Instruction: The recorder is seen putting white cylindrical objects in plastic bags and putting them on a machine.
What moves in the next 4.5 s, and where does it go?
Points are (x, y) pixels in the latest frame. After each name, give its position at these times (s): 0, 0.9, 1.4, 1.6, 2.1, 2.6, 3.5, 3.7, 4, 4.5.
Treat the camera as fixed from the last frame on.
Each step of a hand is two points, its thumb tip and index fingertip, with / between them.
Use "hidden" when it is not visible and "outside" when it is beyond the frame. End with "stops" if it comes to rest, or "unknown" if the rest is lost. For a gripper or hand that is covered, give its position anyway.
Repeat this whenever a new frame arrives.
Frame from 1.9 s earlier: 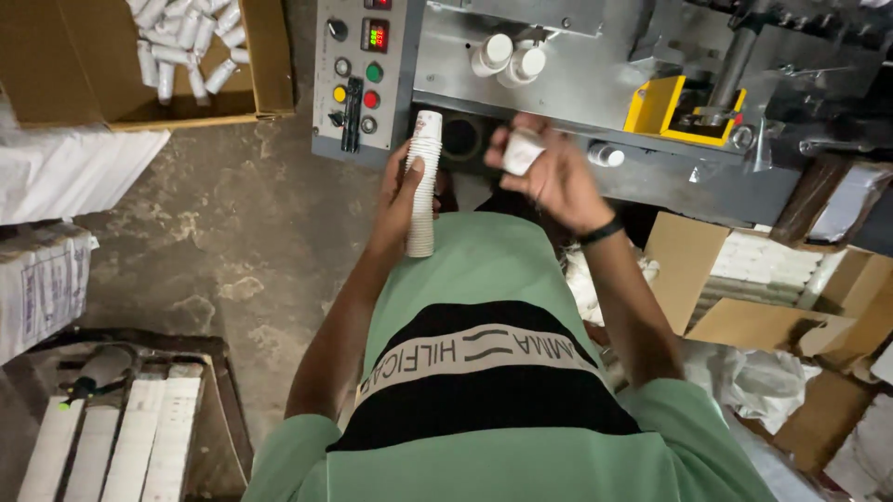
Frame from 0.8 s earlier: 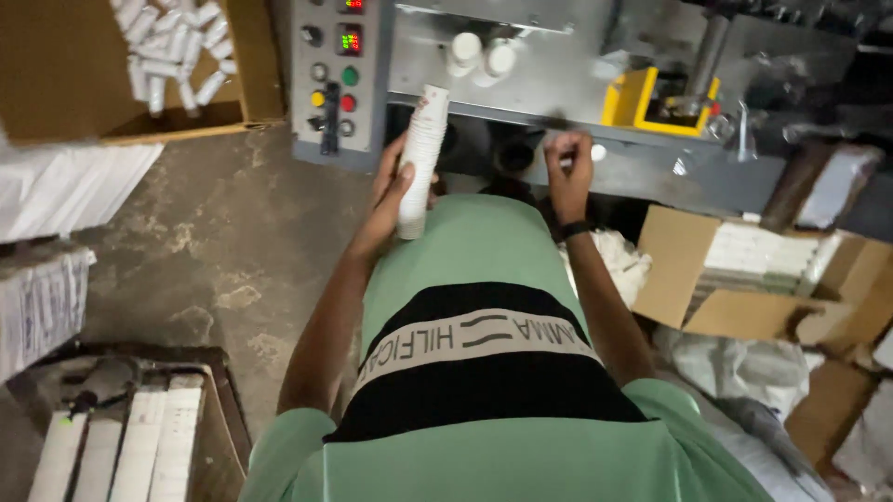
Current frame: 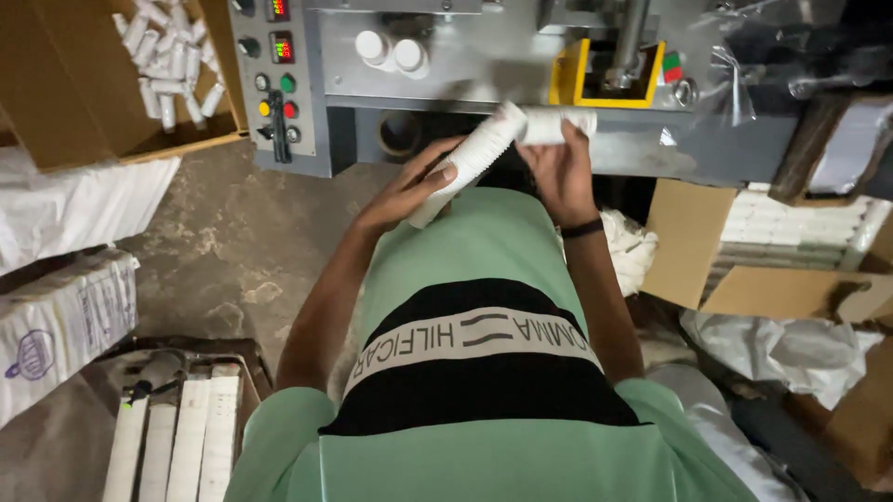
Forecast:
long stack of white paper cups: (469, 163) (401, 157) (410, 136) (406, 136) (427, 151) (506, 77) (481, 64) (482, 61) (479, 47) (479, 47)
stack of white paper cups: (555, 125) (480, 78) (469, 61) (471, 58) (439, 52) stops
few nested white paper cups: hidden hidden hidden hidden hidden (416, 119) (437, 115) (442, 119) (485, 148) (600, 152)
left hand: (452, 171)/(462, 139) (419, 162)/(414, 136) (435, 147)/(424, 114) (436, 145)/(422, 110) (428, 124)/(449, 126) (433, 123)/(423, 101) (446, 112)/(438, 106) (451, 116)/(442, 112) (484, 130)/(494, 130) (510, 181)/(505, 170)
right hand: (569, 122)/(545, 109) (465, 98)/(482, 60) (472, 106)/(491, 78) (476, 74)/(497, 43) (464, 113)/(472, 82) (483, 95)/(503, 70) (492, 81)/(505, 43) (489, 76)/(509, 44) (501, 153)/(510, 126) (583, 166)/(602, 144)

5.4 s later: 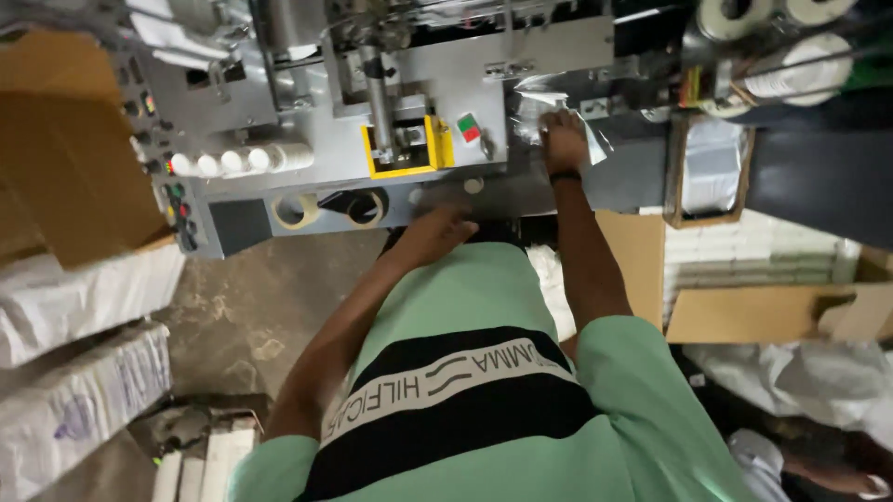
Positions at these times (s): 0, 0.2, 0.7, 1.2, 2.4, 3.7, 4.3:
clear plastic bag: (555, 114) (537, 125) (485, 159) (471, 177) (432, 199) (401, 201) (376, 223)
left hand: (472, 229)/(468, 211) (469, 235)/(464, 216) (475, 157)/(484, 146) (458, 175)/(446, 181) (430, 183)/(431, 183) (373, 203)/(372, 206) (370, 226)/(369, 210)
right hand: (537, 134)/(543, 116) (540, 127)/(543, 123) (470, 174)/(475, 163) (494, 152)/(494, 146) (549, 107)/(551, 109) (420, 167)/(444, 134) (372, 243)/(381, 229)

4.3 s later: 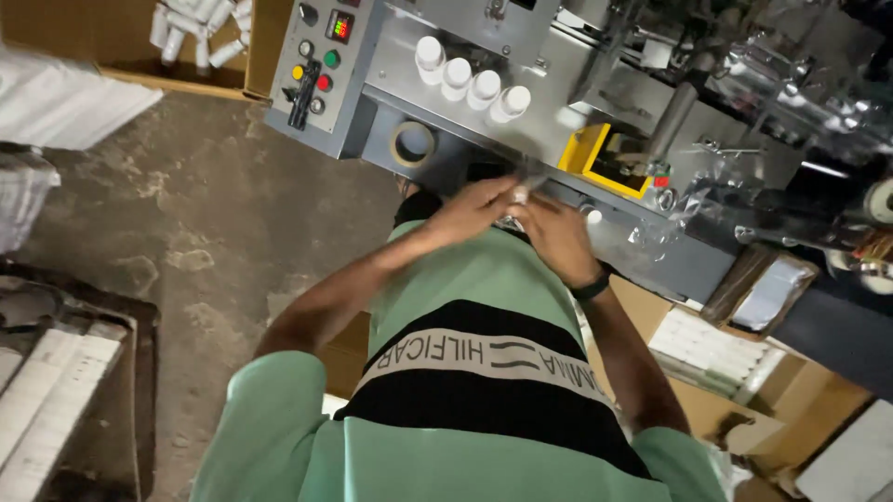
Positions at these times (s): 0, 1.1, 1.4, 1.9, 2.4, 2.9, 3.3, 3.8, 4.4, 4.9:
long stack of white paper cups: (511, 103) (576, 229) (569, 247) (354, 172) hidden hidden hidden hidden hidden hidden
clear plastic bag: (522, 195) (568, 222) (560, 246) (354, 172) hidden hidden hidden hidden hidden hidden
clear plastic bag: hidden hidden hidden hidden hidden (684, 217) (609, 186) (532, 191) (507, 163) (524, 134)
left hand: (513, 195)/(521, 181) (549, 206)/(560, 192) (587, 229)/(586, 216) (307, 161)/(319, 165) (362, 138)/(366, 134) (493, 126)/(493, 129) (628, 205)/(642, 152) (517, 177)/(520, 176) (493, 184)/(493, 175) (512, 173)/(526, 153)
right hand: (512, 211)/(519, 203) (585, 197)/(591, 180) (602, 223)/(593, 224) (645, 243)/(655, 245) (612, 241)/(649, 250) (673, 223)/(684, 238) (593, 211)/(633, 197) (563, 186)/(577, 179) (525, 209)/(525, 214) (534, 122)/(529, 102)

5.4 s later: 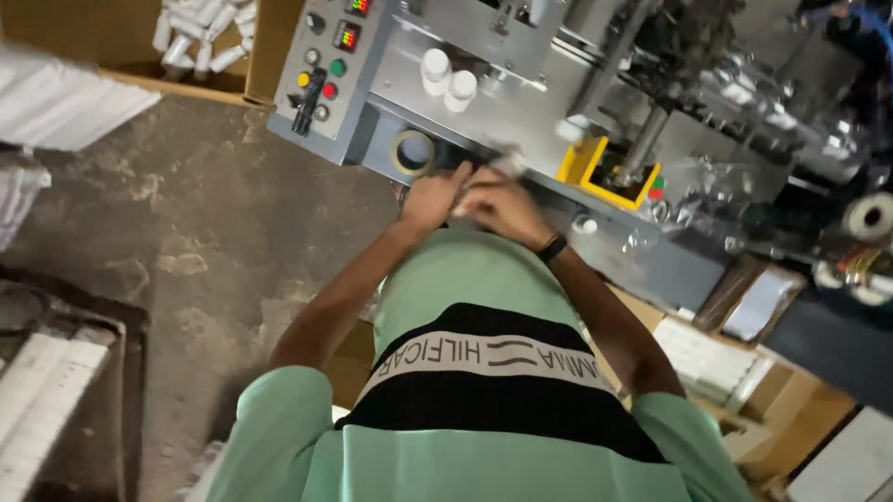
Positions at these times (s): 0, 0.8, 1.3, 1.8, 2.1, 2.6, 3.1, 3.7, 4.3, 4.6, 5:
stack of white paper cups: (491, 179) (512, 217) (193, 124) hidden hidden hidden hidden hidden hidden hidden hidden
clear plastic bag: (488, 181) (509, 221) (195, 126) hidden hidden hidden hidden hidden hidden hidden hidden
clear plastic bag: hidden hidden hidden (690, 230) (688, 223) (650, 214) (555, 201) (552, 201) (584, 230) (636, 217) (547, 199)
left hand: (460, 194)/(465, 167) (516, 185)/(510, 186) (128, 128)/(141, 139) (493, 145)/(496, 144) (626, 227)/(632, 208) (599, 221)/(605, 205) (543, 173)/(524, 186) (555, 177)/(546, 192) (606, 205)/(601, 193) (569, 223)/(574, 216) (557, 196)/(535, 194)
right hand: (465, 215)/(462, 211) (691, 220)/(699, 214) (621, 240)/(631, 245) (695, 230)/(707, 242) (729, 220)/(730, 222) (715, 222)/(729, 222) (627, 188)/(677, 162) (696, 205)/(706, 203) (585, 215)/(601, 203) (730, 190)/(733, 192) (548, 210)/(562, 206)

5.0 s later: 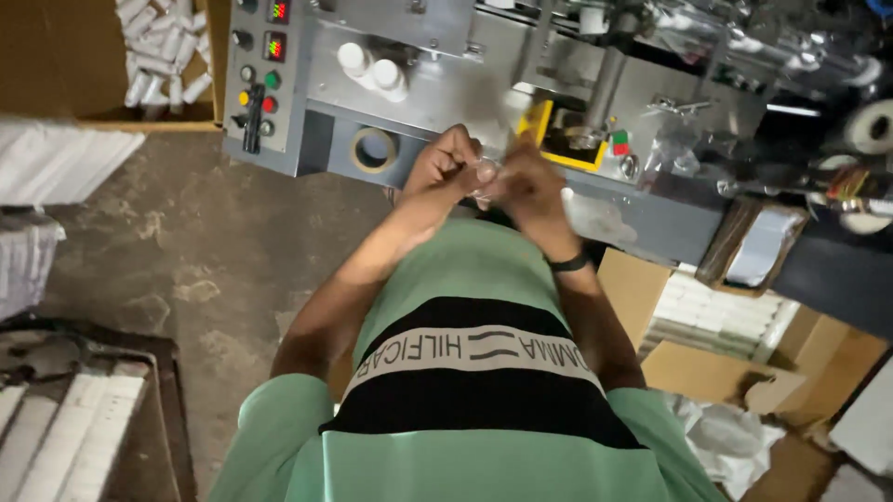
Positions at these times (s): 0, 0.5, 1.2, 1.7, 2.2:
stack of white paper cups: (388, 78) (388, 78) (478, 183) (439, 176) (572, 202)
clear plastic bag: (484, 174) (454, 176) (472, 180) (442, 173) (572, 201)
left hand: (490, 169)/(470, 170) (445, 175)/(444, 164) (429, 167)/(436, 145) (466, 140)/(468, 115) (323, 73)/(295, 55)
right hand: (489, 185)/(501, 179) (467, 185)/(472, 176) (415, 203)/(420, 195) (446, 152)/(458, 128) (576, 215)/(561, 185)

